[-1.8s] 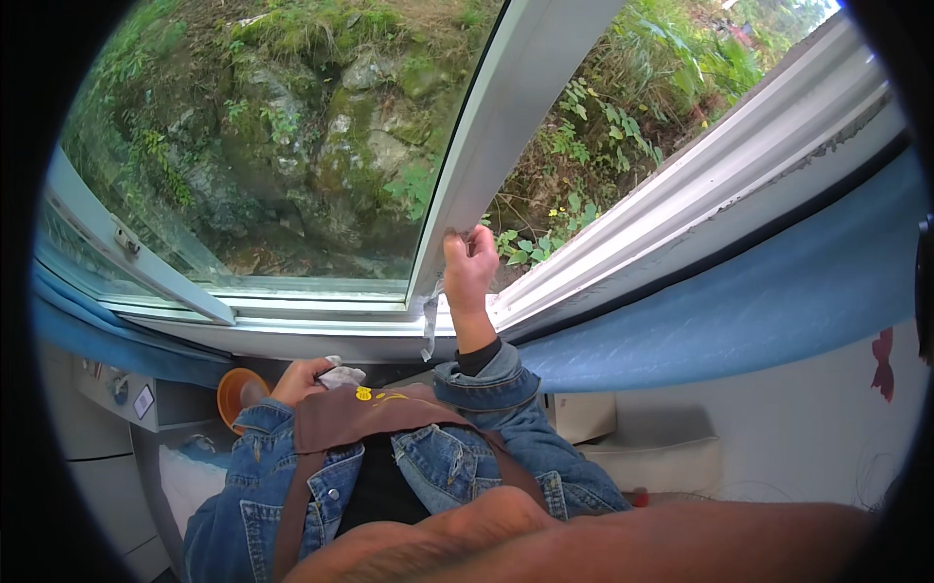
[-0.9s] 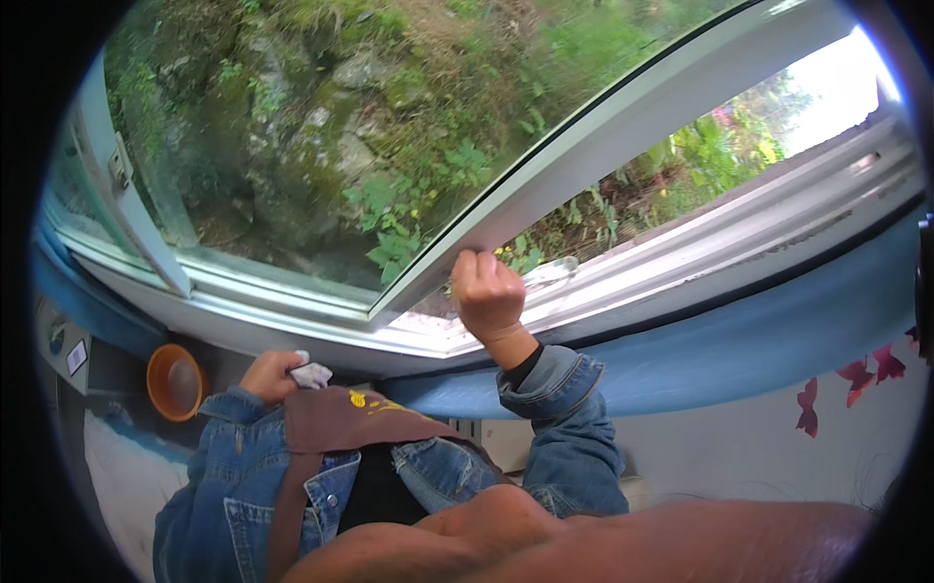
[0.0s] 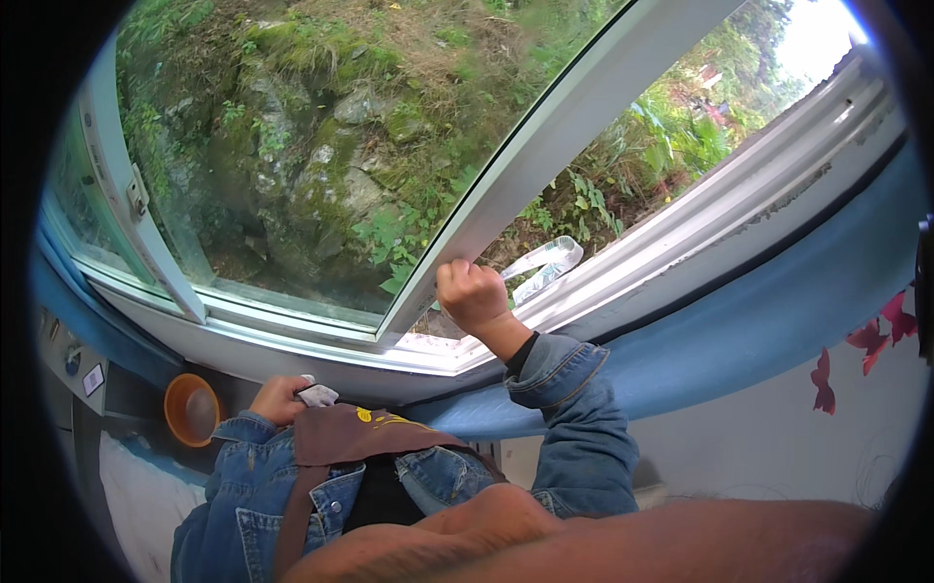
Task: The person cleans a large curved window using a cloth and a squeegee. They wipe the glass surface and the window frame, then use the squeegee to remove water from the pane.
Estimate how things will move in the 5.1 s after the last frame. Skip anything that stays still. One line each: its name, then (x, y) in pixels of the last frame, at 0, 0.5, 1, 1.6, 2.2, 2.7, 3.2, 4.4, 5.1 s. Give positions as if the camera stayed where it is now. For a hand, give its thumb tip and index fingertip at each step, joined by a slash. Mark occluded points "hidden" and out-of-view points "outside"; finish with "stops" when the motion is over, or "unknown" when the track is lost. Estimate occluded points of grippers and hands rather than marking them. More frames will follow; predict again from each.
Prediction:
strip of protective plastic film: (549, 259) (536, 269) (540, 246) (531, 215) (524, 281) (451, 280) (461, 332) (471, 345) (420, 357)
right hand: (451, 279)/(456, 286) (455, 280)/(450, 260) (447, 269)/(454, 280) (455, 287)/(463, 289) (457, 304)/(473, 297) (443, 279)/(443, 289) (451, 286)/(454, 302) (460, 305)/(466, 322) (431, 346)/(430, 364)

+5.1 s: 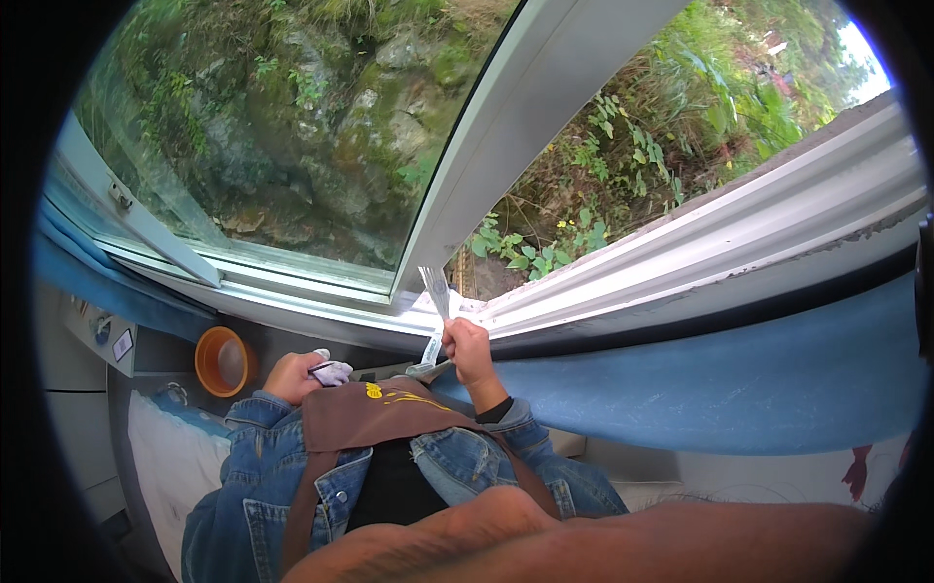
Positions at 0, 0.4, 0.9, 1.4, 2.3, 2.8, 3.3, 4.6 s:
crumpled white cloth with small black tool: (333, 372) (340, 373) (336, 371) (392, 367) (401, 381) (332, 354) (298, 357) (309, 351)
strip of protective plastic film: (436, 332) (432, 350) (428, 364) (424, 389) (464, 393) (408, 335) (406, 319) (408, 317)
left hand: (333, 381)/(329, 368) (331, 379)/(336, 367) (330, 373)/(335, 362) (377, 365)/(413, 343) (401, 386)/(424, 356) (328, 355)/(335, 329) (292, 357)/(292, 331) (301, 351)/(309, 337)
right hand: (449, 321)/(447, 341) (444, 369)/(441, 387) (448, 421)/(444, 437) (442, 470)/(441, 480) (533, 425)/(529, 428) (454, 268)/(480, 244) (436, 244)/(448, 239) (449, 246)/(456, 242)

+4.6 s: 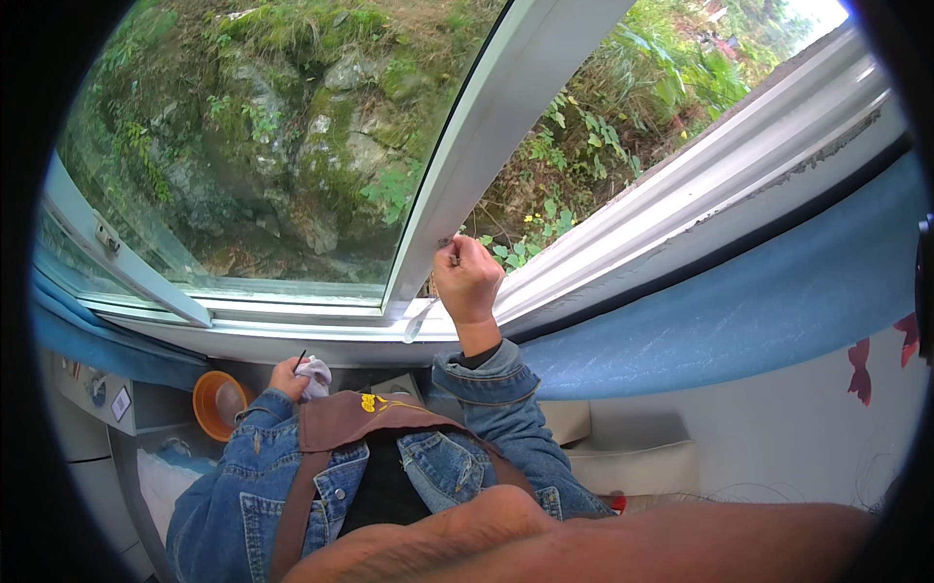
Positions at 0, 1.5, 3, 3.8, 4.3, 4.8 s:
strip of protective plastic film: (419, 318) (415, 322) (515, 241) (421, 300) (411, 302) (411, 299)

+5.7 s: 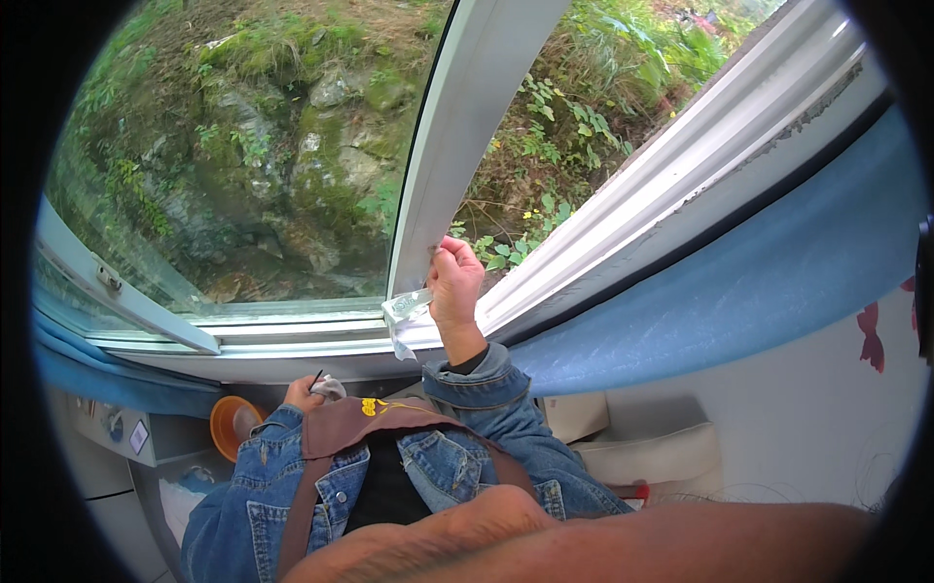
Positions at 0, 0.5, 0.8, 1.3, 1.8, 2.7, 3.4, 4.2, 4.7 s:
strip of protective plastic film: (401, 309) (400, 309) (400, 311) (400, 310) (424, 330) (507, 264) (420, 322) (413, 313) (416, 314)
left hand: (323, 396)/(326, 382) (320, 400)/(324, 384) (323, 399)/(328, 383) (323, 400)/(325, 385) (321, 397)/(323, 384) (321, 390)/(325, 379) (327, 381)/(327, 368) (328, 377)/(326, 364) (325, 388)/(327, 375)
right hand: (438, 242)/(433, 240) (439, 240)/(436, 239) (436, 244)/(434, 240) (437, 242)/(433, 239) (446, 249)/(451, 240) (446, 248)/(451, 248) (446, 243)/(446, 252) (446, 243)/(446, 240) (448, 242)/(447, 240)

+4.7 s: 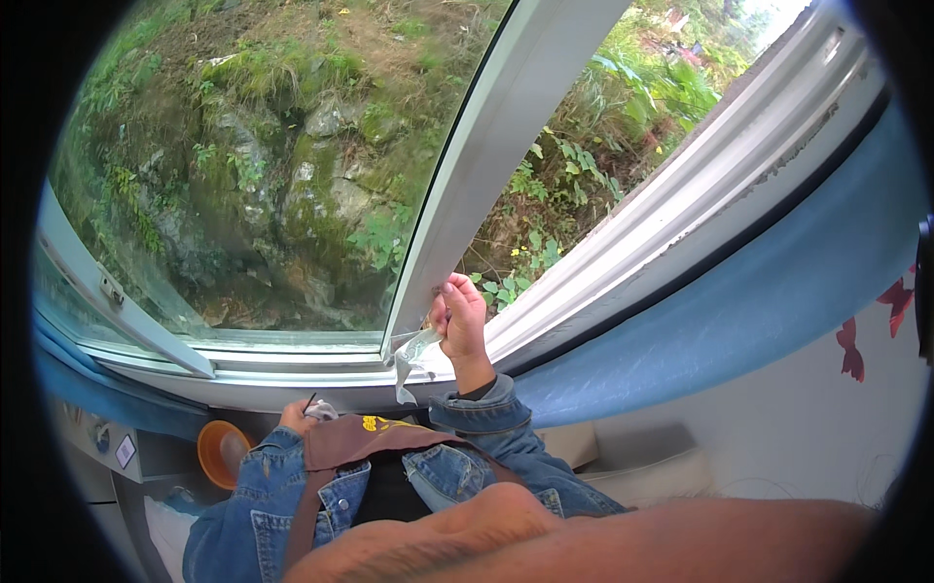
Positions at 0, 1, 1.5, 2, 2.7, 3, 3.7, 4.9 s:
crumpled white cloth with small black tool: (321, 411) (324, 415) (328, 416) (330, 418) (322, 414) (345, 384) (377, 363) (316, 386)
strip of protective plastic film: (413, 350) (418, 357) (425, 361) (417, 350) (437, 405) (437, 367) (369, 330) (326, 363)
left hand: (317, 418)/(319, 405) (318, 421)/(321, 410) (321, 422)/(326, 409) (322, 423)/(325, 411) (315, 417)/(320, 400) (332, 380)/(344, 356) (349, 326)/(367, 299) (305, 362)/(311, 366)
right hand: (444, 282)/(443, 280) (441, 286)/(442, 292) (443, 280)/(443, 291) (448, 286)/(450, 295) (451, 368)/(453, 374) (468, 345)/(471, 344) (405, 319)/(410, 322) (343, 346)/(343, 344)

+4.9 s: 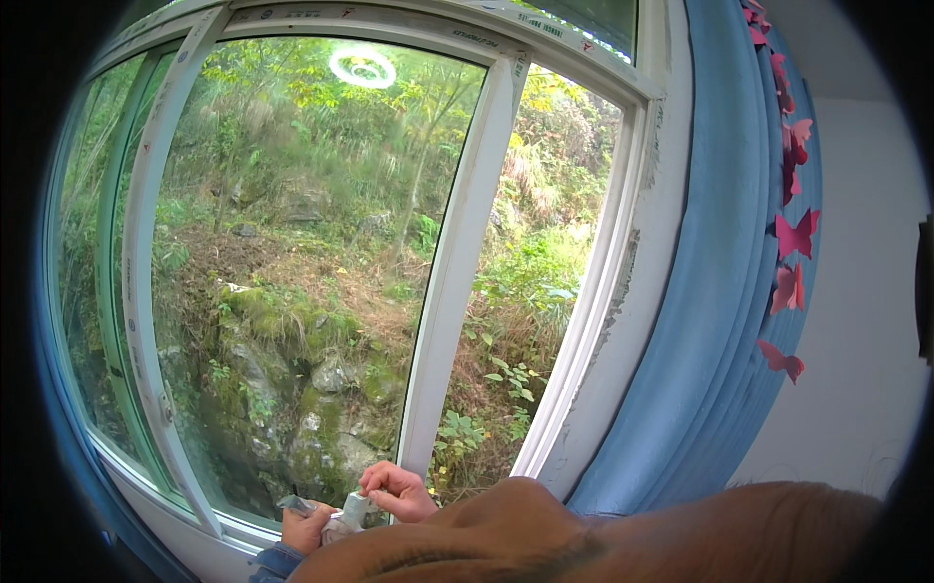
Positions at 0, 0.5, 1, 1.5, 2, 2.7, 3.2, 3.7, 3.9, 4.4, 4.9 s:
crumpled white cloth with small black tool: (337, 531) (341, 514) (343, 516) (330, 532) (308, 535) (333, 526) (342, 498) (321, 492) stops
strip of protective plastic film: (352, 509) (363, 492) (349, 487) (332, 508) (299, 503) (300, 482) (300, 473) (281, 470) stops
left hand: (332, 510)/(335, 515) (327, 476)/(333, 480) (331, 467)/(343, 470) (332, 483)/(333, 483) (292, 471)/(300, 475) (323, 477)/(331, 485) (330, 472)/(334, 476) (314, 472)/(314, 475) stops
right hand: (370, 492)/(370, 490) (427, 458)/(391, 425) (400, 473)/(370, 427) (342, 494)/(349, 435) (342, 528)/(322, 500) (335, 492)/(335, 482) (580, 77)/(602, 78) (571, 44)/(589, 61) (570, 44)/(589, 60) (572, 40)/(590, 59) (577, 46)/(597, 59)

